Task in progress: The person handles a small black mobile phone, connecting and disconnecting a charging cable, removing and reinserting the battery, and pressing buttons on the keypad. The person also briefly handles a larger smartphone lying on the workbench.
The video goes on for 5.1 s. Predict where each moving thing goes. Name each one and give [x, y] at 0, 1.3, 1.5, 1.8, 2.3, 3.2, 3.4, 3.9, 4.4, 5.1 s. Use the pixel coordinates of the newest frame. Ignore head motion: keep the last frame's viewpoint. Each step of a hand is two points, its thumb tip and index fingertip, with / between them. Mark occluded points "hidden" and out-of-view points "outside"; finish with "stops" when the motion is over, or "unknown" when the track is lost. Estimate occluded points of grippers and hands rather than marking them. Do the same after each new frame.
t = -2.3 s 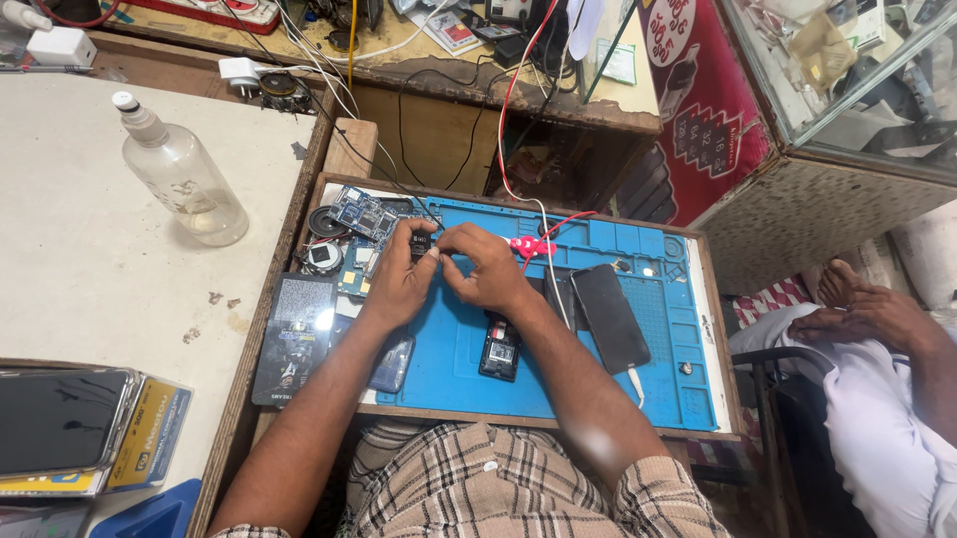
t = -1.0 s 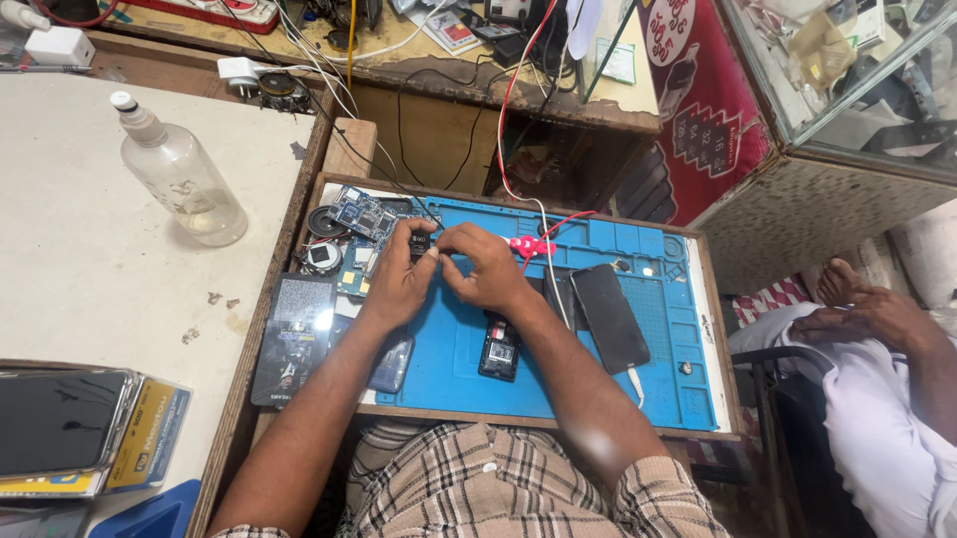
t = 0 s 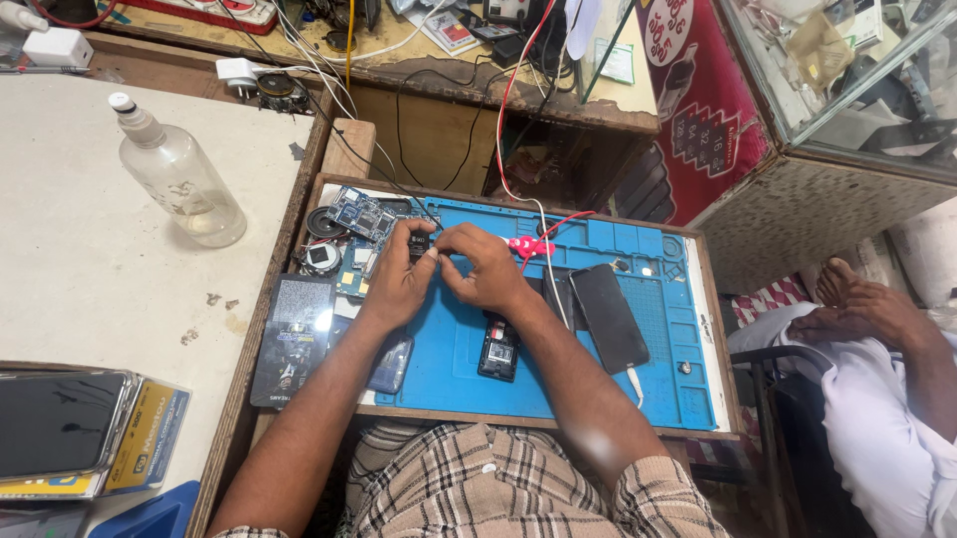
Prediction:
right hand: [444, 262]/[439, 248] [444, 262]/[440, 247] [445, 261]/[439, 247] [445, 261]/[440, 247] [445, 261]/[439, 247] [444, 256]/[434, 225] [444, 257]/[435, 225] [444, 259]/[439, 232] [444, 259]/[433, 226] [442, 258]/[431, 224]

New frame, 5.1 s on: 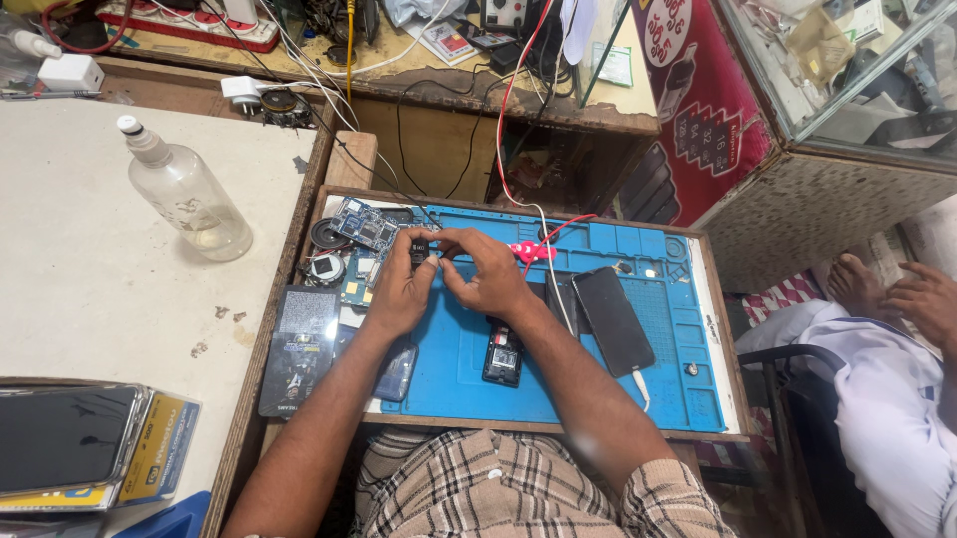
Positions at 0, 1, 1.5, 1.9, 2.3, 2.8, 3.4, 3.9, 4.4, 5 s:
right hand: [443, 265]/[431, 232] [444, 264]/[435, 234] [447, 264]/[439, 242] [446, 264]/[439, 245] [446, 264]/[440, 247] stops

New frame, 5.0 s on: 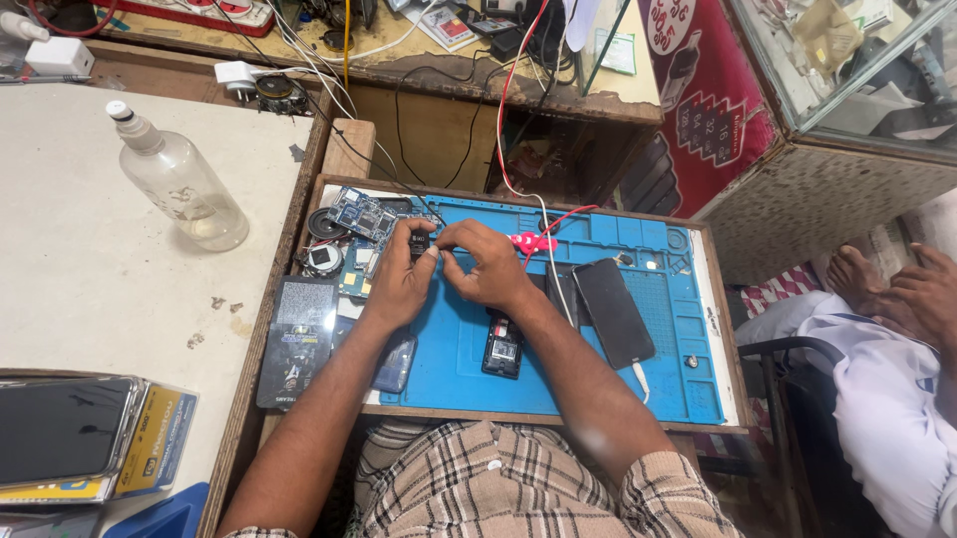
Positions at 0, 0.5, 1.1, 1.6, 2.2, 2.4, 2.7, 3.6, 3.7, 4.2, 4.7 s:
black phone battery: [420, 242] [421, 242] [420, 243] [420, 243] [420, 244] [420, 244] [420, 244] [421, 247] [419, 246] [405, 255] [541, 308]
left hand: [432, 249]/[428, 225] [432, 249]/[428, 225] [432, 249]/[428, 226] [432, 249]/[427, 225] [432, 249]/[427, 227] [432, 250]/[427, 227] [432, 250]/[427, 227] [432, 251]/[428, 229] [432, 253]/[426, 230] [402, 256]/[408, 242] [507, 324]/[497, 273]
right hand: [445, 255]/[441, 244] [445, 255]/[441, 243] [446, 256]/[441, 244] [445, 256]/[440, 245] [444, 256]/[439, 244] [445, 258]/[440, 245] [446, 257]/[441, 244] [447, 258]/[442, 245] [446, 260]/[442, 247] [467, 268]/[459, 251] [524, 310]/[529, 296]

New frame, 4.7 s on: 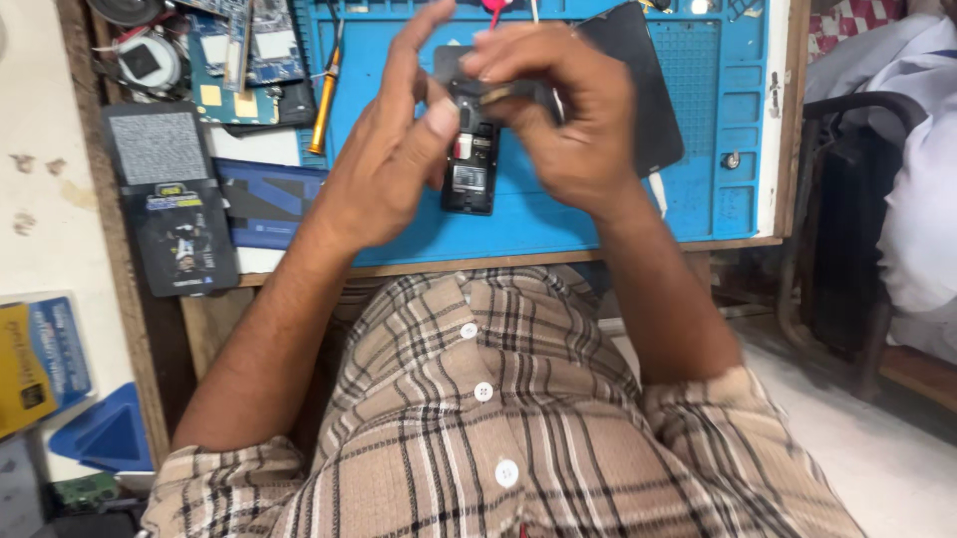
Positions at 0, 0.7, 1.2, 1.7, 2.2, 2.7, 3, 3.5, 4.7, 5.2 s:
small black keypad phone: [473, 157] [469, 138] [463, 125] [497, 110] [469, 93] [473, 100] [416, 95] [388, 100] [385, 125] [398, 141]
black phone battery: [516, 96] [589, 112] [573, 115] [486, 156] hidden hidden hidden hidden hidden hidden
black phone back cover: [554, 74] [554, 74] [554, 74] [554, 74] [554, 74] [554, 74] [535, 87] [517, 106] [451, 191] [420, 146]
red charging cable: [495, 18] [529, 28] [536, 22] outside outside outside outside outside outside outside
left hand: [459, 130]/[431, 21] [473, 192]/[431, 117] [466, 171]/[439, 142] [427, 158]/[488, 95] [453, 131]/[461, 75] [492, 159]/[451, 54] [477, 142]/[412, 63] [452, 131]/[401, 70] [417, 106]/[457, 74] [387, 86]/[439, 41]
right hand: [486, 101]/[494, 74] [576, 125]/[578, 100] [589, 114]/[615, 80] [518, 136]/[523, 101] [472, 186]/[468, 117] [474, 189]/[495, 124] [514, 163]/[543, 117] [556, 156]/[572, 155] [433, 186]/[442, 137] [457, 166]/[453, 123]

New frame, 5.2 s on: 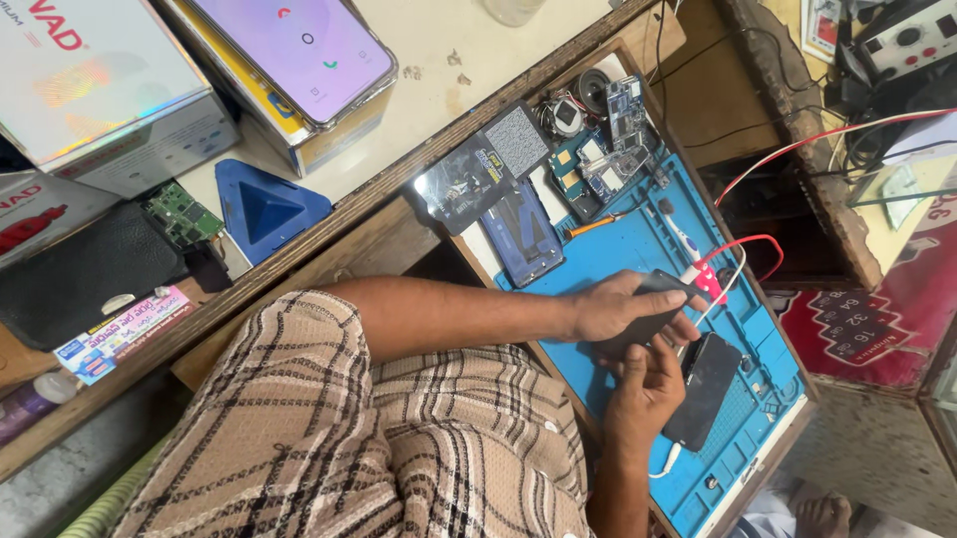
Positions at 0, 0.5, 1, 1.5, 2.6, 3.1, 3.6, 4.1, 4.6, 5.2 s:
small black keypad phone: [643, 311] [671, 321] [667, 350] [673, 356] [668, 272] [674, 265] [671, 279] [672, 315] [666, 308] [667, 307]
red charging cable: [755, 239] [753, 217] [763, 243] [759, 266] [718, 199] [722, 188] [733, 186] [717, 254] hidden hidden
left hand: [682, 295]/[707, 307] [681, 313]/[690, 292] [675, 317]/[674, 317] [678, 329]/[679, 317] [683, 283]/[676, 244] [681, 292]/[669, 235] [672, 310]/[673, 279] [664, 348]/[682, 320] [660, 339]/[673, 316] [662, 335]/[673, 313]
right hand: [636, 349]/[646, 328] [645, 352]/[670, 323] [663, 366]/[653, 342] [675, 377]/[686, 360] [363, 189]/[387, 61] [356, 219]/[369, 62] [377, 250]/[393, 182] [436, 279]/[446, 246] [430, 278]/[430, 246] [703, 400]/[714, 383]

